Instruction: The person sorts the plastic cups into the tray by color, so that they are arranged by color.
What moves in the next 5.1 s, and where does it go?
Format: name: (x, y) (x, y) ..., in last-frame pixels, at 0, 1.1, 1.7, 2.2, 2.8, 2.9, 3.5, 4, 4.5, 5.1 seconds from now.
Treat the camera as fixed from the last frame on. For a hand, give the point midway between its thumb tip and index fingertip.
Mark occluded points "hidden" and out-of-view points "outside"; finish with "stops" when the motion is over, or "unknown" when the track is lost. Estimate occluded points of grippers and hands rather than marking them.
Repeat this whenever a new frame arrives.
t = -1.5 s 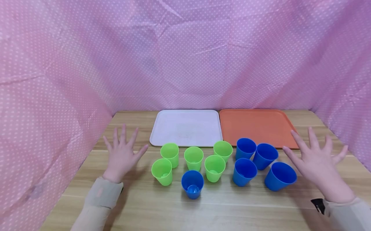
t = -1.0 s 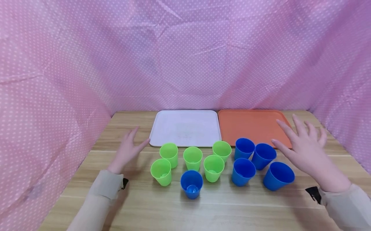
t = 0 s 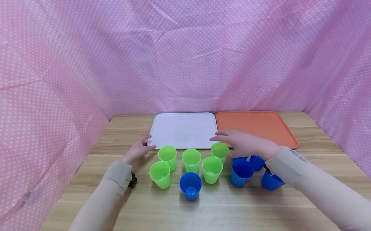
green plastic cup: (220, 153) (216, 148) (197, 124) (179, 120) (176, 126) (176, 126) (177, 123) stops
left hand: (151, 142) (150, 146) (150, 148) (150, 149) (150, 150) (150, 150) (150, 148) (150, 145) stops
right hand: (218, 150) (214, 147) (193, 122) (175, 119) (172, 124) (171, 124) (169, 124) (170, 116) (174, 111) (192, 130)

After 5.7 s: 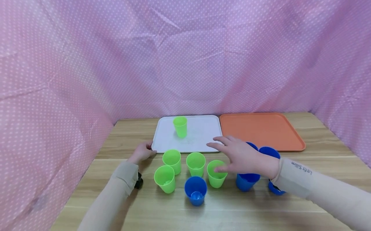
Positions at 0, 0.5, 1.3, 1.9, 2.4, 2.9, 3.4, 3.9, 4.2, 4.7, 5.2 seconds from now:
green plastic cup: (217, 174) (217, 174) (217, 174) (214, 173) (214, 173) (215, 164) (213, 139) (206, 118) (202, 114) (195, 117) (194, 123)
right hand: (209, 158) (213, 171) (209, 176) (208, 173) (209, 172) (209, 163) (209, 136) (203, 113) (199, 109) (191, 113) (190, 121)

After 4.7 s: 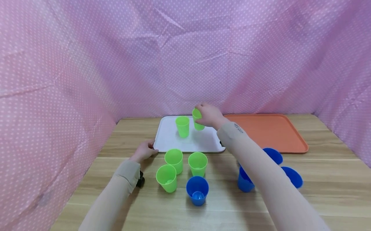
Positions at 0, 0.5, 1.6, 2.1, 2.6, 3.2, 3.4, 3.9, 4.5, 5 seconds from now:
green plastic cup: (198, 119) (198, 125) (200, 130) stops
right hand: (194, 115) (193, 122) (192, 123) (188, 118) (191, 116) (191, 135) (191, 142) (191, 158) (194, 169) (195, 174)

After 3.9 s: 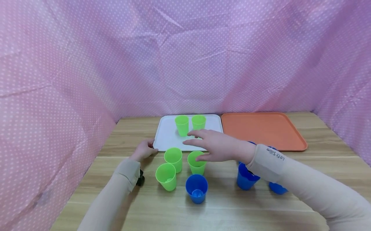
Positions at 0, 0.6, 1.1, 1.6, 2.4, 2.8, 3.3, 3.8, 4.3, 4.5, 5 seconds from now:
green plastic cup: (197, 163) (197, 163) (197, 164) (196, 164) (198, 160) (204, 137) (217, 118) (215, 121) (214, 123) (215, 123) (215, 127)
right hand: (189, 153) (192, 165) (192, 170) (193, 170) (193, 163) (200, 137) (215, 114) (212, 118) (210, 121) (210, 121) (210, 117)

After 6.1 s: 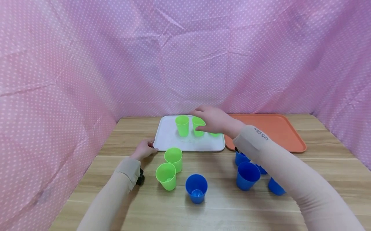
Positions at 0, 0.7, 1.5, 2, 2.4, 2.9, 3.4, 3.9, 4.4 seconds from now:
green plastic cup: (174, 159) (174, 159) (174, 159) (174, 162) (176, 162) (181, 159) (180, 142) (181, 135) (181, 136)
right hand: (191, 123) (171, 152) (169, 169) (171, 166) (172, 165) (176, 160) (175, 144) (176, 134) (176, 135)

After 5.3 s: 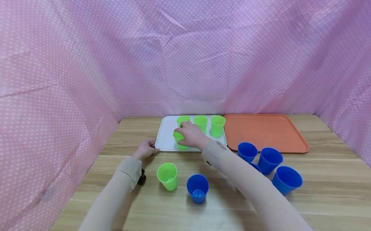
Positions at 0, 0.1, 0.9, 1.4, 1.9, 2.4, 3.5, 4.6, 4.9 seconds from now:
green plastic cup: (168, 176) (168, 176) (168, 176) (168, 176) (168, 176) (168, 176) (168, 178) (178, 150) (187, 146)
right hand: (175, 138) (175, 138) (171, 139) (165, 144) (158, 155) (154, 179) (160, 184) (175, 154) (183, 149)

